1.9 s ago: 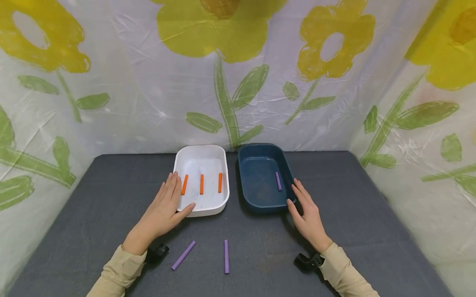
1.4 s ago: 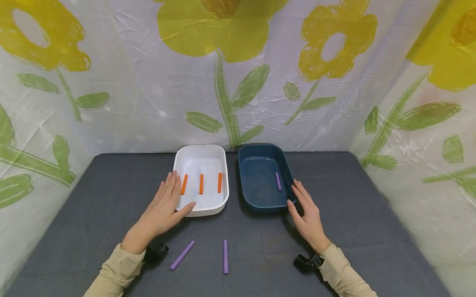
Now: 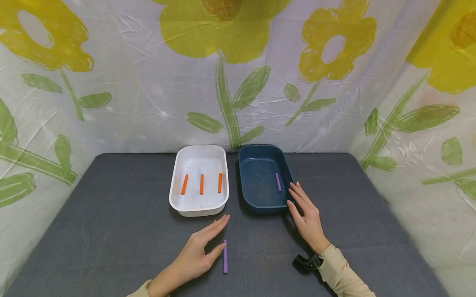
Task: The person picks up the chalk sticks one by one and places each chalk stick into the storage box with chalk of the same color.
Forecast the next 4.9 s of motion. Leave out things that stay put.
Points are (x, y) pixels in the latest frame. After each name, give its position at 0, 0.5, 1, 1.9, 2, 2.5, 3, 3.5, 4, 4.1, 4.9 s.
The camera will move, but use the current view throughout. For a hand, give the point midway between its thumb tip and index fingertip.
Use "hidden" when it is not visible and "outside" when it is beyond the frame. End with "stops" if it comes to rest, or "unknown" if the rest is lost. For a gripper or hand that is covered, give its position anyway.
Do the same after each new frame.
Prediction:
purple chalk stick: (225, 257) (225, 257) (225, 257) (226, 254) (225, 254) (227, 255) (229, 256) (233, 252) (243, 244) (245, 243) (265, 222)
left hand: (224, 231) (230, 246) (228, 252) (229, 254) (228, 254) (228, 254) (230, 255) (235, 251) (243, 243) (245, 242) (264, 221)

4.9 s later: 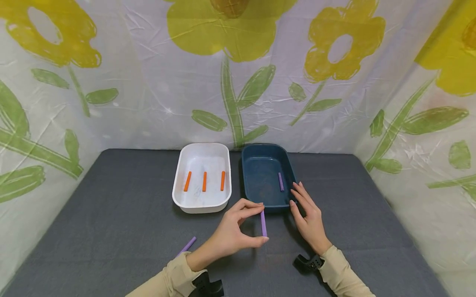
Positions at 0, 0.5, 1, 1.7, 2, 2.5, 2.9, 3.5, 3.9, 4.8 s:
purple chalk stick: (263, 223) (269, 203) (269, 178) (268, 161) (267, 160) (269, 166) (269, 169) (270, 171) (267, 173) (268, 181)
left hand: (262, 221) (268, 200) (268, 178) (265, 160) (264, 158) (267, 165) (267, 168) (268, 170) (266, 175) (268, 182)

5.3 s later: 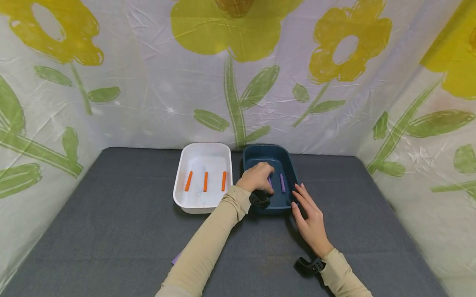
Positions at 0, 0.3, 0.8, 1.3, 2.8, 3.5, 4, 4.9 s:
left hand: (270, 183) (270, 183) (271, 183) (276, 179) (268, 203) (234, 220) (203, 240) (182, 249)

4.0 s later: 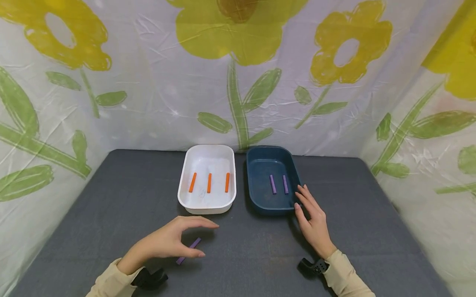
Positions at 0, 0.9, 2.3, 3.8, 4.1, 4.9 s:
purple chalk stick: (189, 251) (189, 251) (190, 249) (214, 232) (217, 220) (232, 185)
left hand: (207, 239) (187, 248) (187, 246) (210, 230) (213, 218) (225, 184)

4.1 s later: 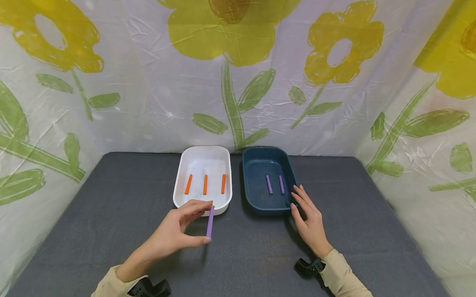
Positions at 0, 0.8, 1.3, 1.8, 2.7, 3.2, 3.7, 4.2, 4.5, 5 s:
purple chalk stick: (210, 222) (224, 186) (237, 172) (247, 169) (255, 171) (257, 174) (255, 176) (260, 177) hidden hidden
left hand: (208, 220) (220, 185) (234, 171) (245, 169) (253, 170) (255, 173) (256, 177) (257, 180) (260, 184) (260, 186)

